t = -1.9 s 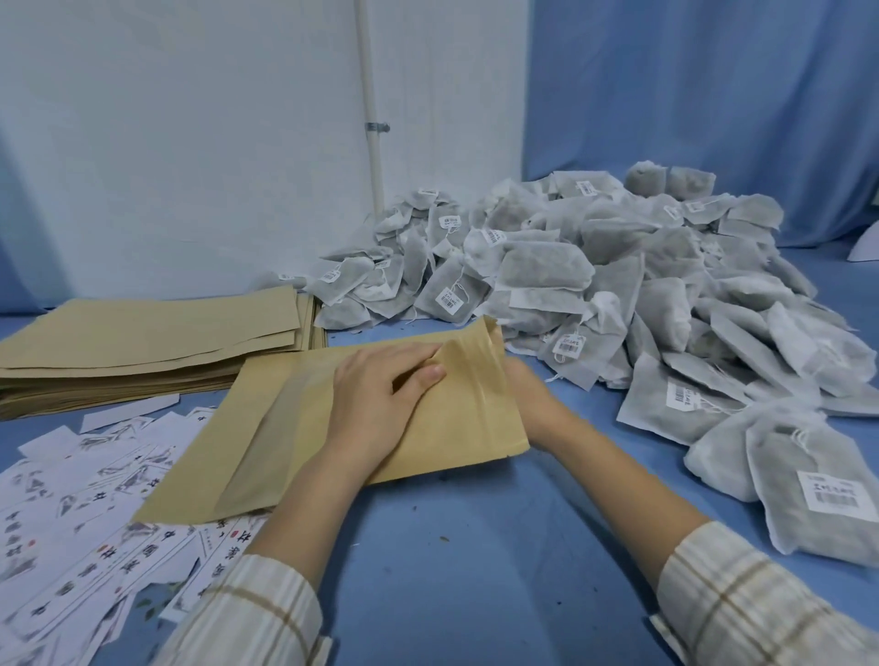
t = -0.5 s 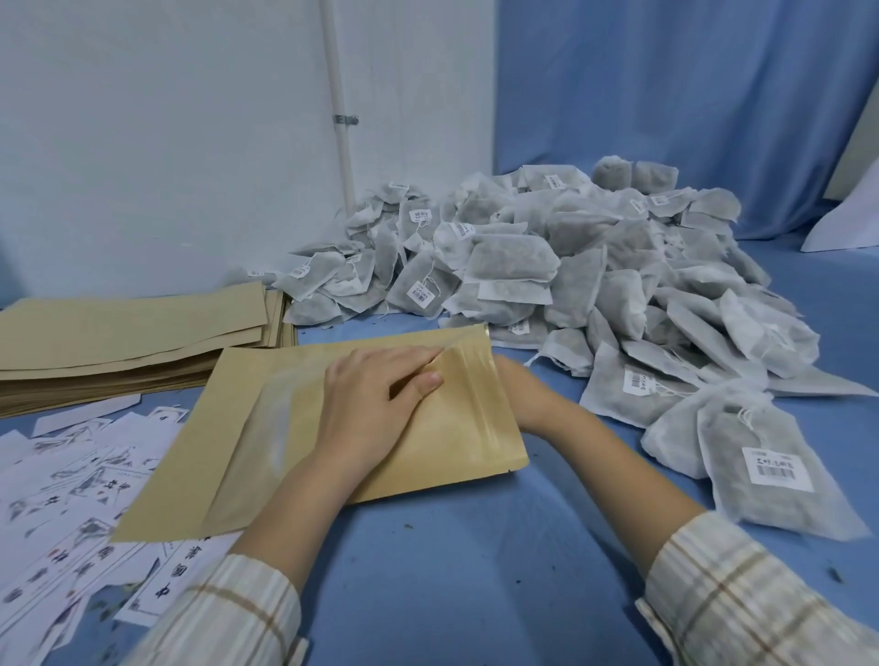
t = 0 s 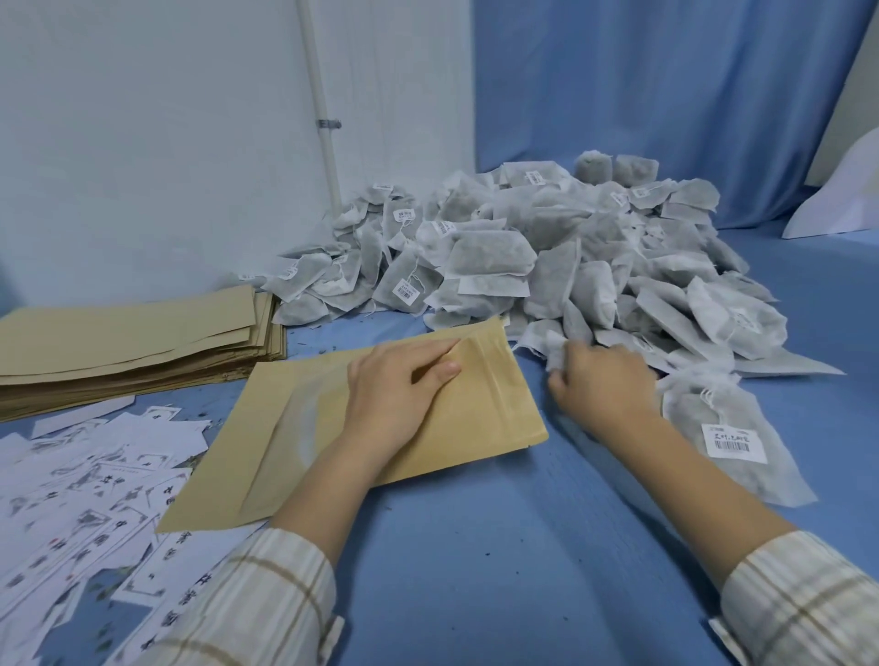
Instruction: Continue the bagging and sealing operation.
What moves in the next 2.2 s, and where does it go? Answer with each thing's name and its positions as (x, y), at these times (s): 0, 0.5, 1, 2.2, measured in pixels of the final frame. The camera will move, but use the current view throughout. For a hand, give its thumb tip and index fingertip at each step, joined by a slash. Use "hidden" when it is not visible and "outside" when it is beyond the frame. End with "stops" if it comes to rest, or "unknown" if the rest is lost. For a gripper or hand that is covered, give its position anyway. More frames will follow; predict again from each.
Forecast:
kraft paper pouch with window: (360, 419) (360, 425) (383, 427) (399, 432)
pair of white herb sachets: (725, 433) (725, 433) (725, 433) (652, 383)
left hand: (453, 353)/(464, 336) (450, 360)/(459, 343) (477, 375)/(491, 359) (496, 364)/(516, 343)
right hand: (560, 354)/(576, 343) (482, 392)/(472, 374) (499, 415)/(500, 420) (651, 371)/(673, 358)

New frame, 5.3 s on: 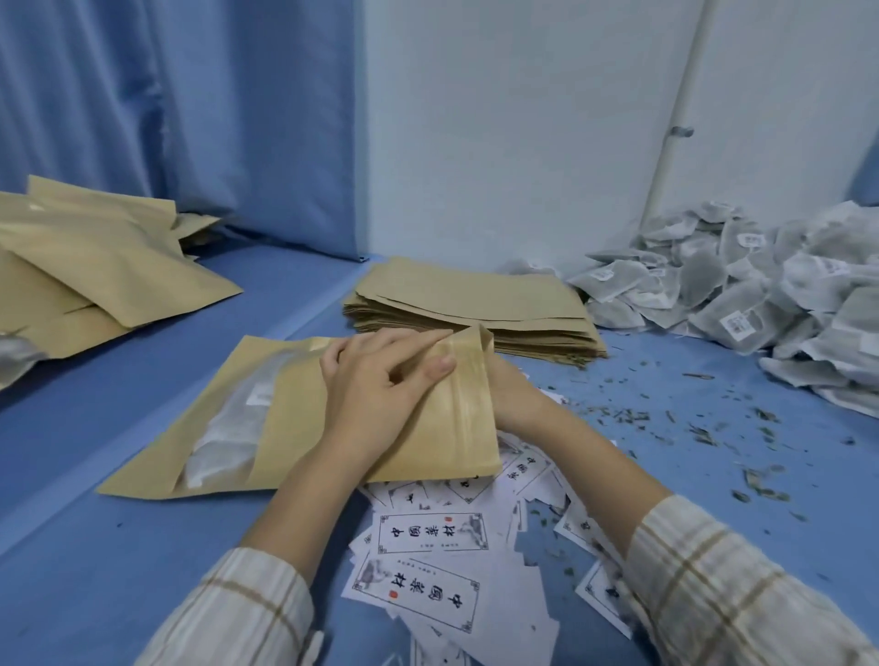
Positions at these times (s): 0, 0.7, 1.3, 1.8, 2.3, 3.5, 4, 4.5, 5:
kraft paper pouch with window: (313, 412) (325, 419) (322, 418) (410, 436) (451, 385) (765, 270) (768, 281) (701, 293) (723, 295)
white printed label card: hidden (516, 428) (555, 379) hidden hidden hidden hidden hidden hidden
left hand: (457, 350)/(456, 326) (452, 356)/(456, 334) (455, 358)/(457, 334) (530, 389)/(537, 351) (495, 426)/(554, 347) (577, 21)/(579, 41) (660, 66)/(675, 89) (590, 70)/(569, 131) (611, 90)/(603, 110)
right hand: (450, 384)/(438, 372) (512, 423)/(520, 421) (540, 393)/(549, 376) (571, 413)/(539, 397) (523, 401)/(538, 376) outside (674, 82)/(673, 64) (619, 109)/(646, 121) (615, 116)/(652, 113)

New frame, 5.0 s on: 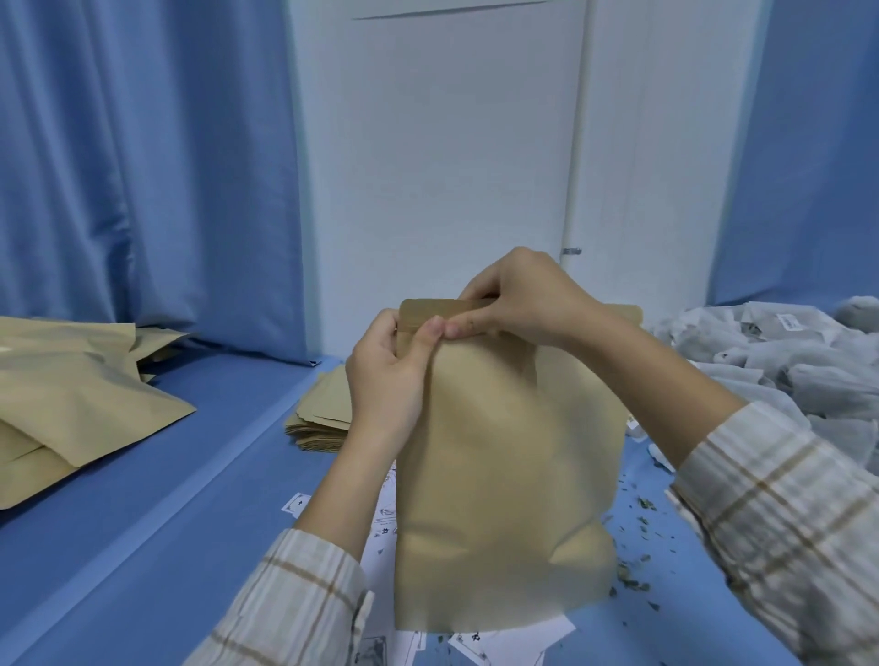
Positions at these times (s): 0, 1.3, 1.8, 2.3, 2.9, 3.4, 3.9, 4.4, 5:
kraft paper pouch with window: (508, 464) (511, 415) (492, 430) (299, 367) outside stops
kraft paper pouch with window: (327, 395) (327, 395) (327, 395) (327, 395) (327, 395) (378, 391) (352, 424) (312, 454) (378, 573)
left hand: (438, 314)/(433, 327) (465, 287)/(453, 317) (601, 429)/(611, 408) (317, 408)/(327, 384) (281, 428)/(297, 424) (337, 440)/(343, 447) (324, 421)/(355, 424) (378, 472)/(351, 398) (476, 510)/(468, 494)
right hand: (442, 331)/(465, 329) (595, 290)/(626, 311) (593, 399)/(574, 391) (379, 385)/(358, 372) (250, 397)/(249, 400) (359, 439)/(361, 421) (356, 467)/(339, 452) (397, 411)/(394, 445) (480, 530)/(470, 530)

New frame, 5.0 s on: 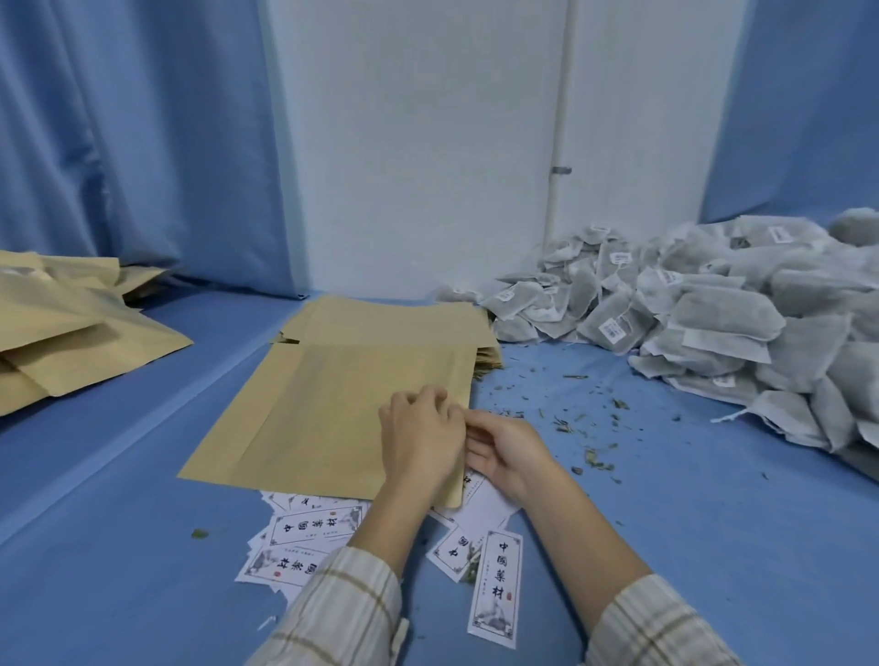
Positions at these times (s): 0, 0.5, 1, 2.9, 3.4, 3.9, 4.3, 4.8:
kraft paper pouch with window: (336, 416) (346, 436) (364, 429) (392, 416) (553, 417) (596, 418) (575, 417) (592, 417)
white herb sachet: (787, 416) (787, 416) (787, 416) (787, 416) (787, 416) (789, 390) (733, 381) (717, 376)
left hand: (450, 400)/(444, 389) (430, 392)/(439, 423) (444, 400)/(442, 416) (485, 389)/(483, 372) (632, 376)/(618, 356) (659, 383)/(646, 365) (640, 371)/(624, 355) (665, 381)/(655, 362)
right hand: (454, 419)/(445, 420) (449, 420)/(440, 419) (502, 419)/(503, 414) unknown

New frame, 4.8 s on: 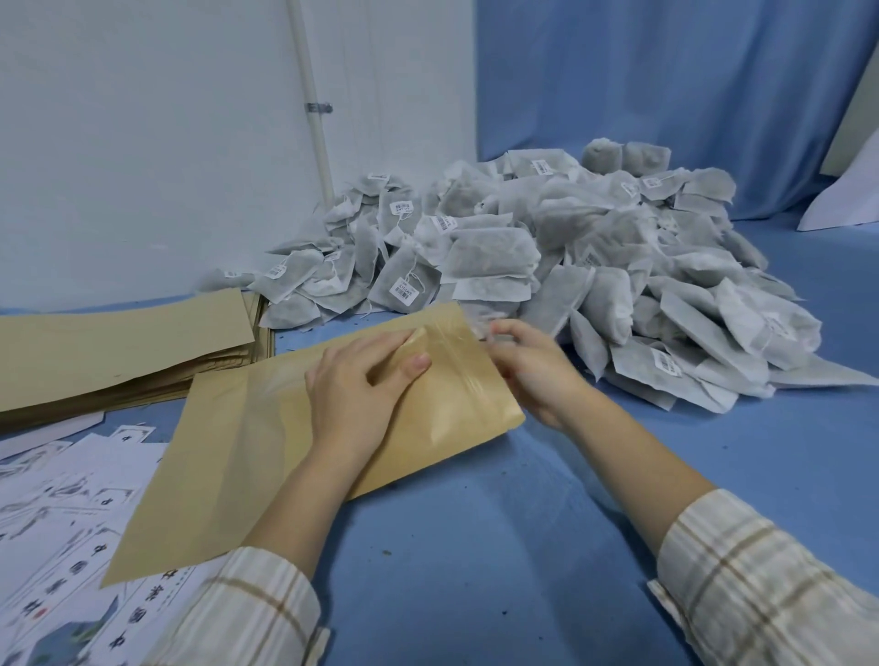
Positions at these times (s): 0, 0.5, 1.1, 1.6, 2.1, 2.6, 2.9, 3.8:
kraft paper pouch with window: (309, 433) (309, 444) (298, 444) (331, 434) (361, 413) (336, 433) (316, 442) (331, 430)
left hand: (424, 347)/(416, 325) (431, 355)/(419, 336) (420, 351)/(408, 334) (457, 365)/(452, 344) (493, 372)/(491, 348) (462, 358)/(457, 339) (438, 349)/(429, 332) (457, 360)/(453, 342)
right hand: (475, 346)/(471, 334) (548, 326)/(548, 302) (589, 311)/(589, 298) (466, 350)/(469, 358) unknown

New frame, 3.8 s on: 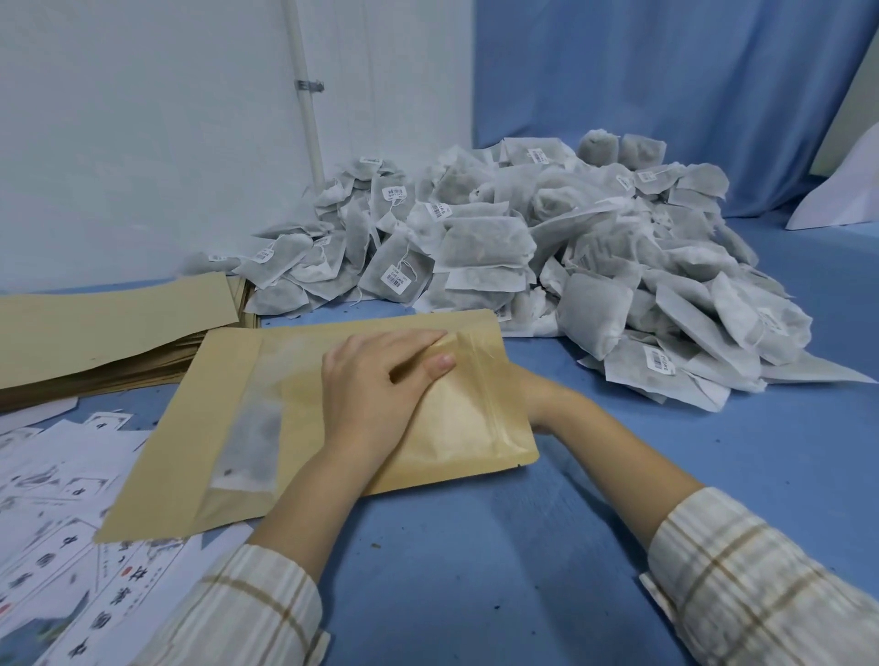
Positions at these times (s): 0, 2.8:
kraft paper pouch with window: (319, 419) (288, 420)
white herb sachet: (595, 313) (556, 299)
left hand: (451, 349)/(447, 330) (415, 332)/(412, 322)
right hand: (448, 380)/(436, 378) (521, 313)/(533, 295)

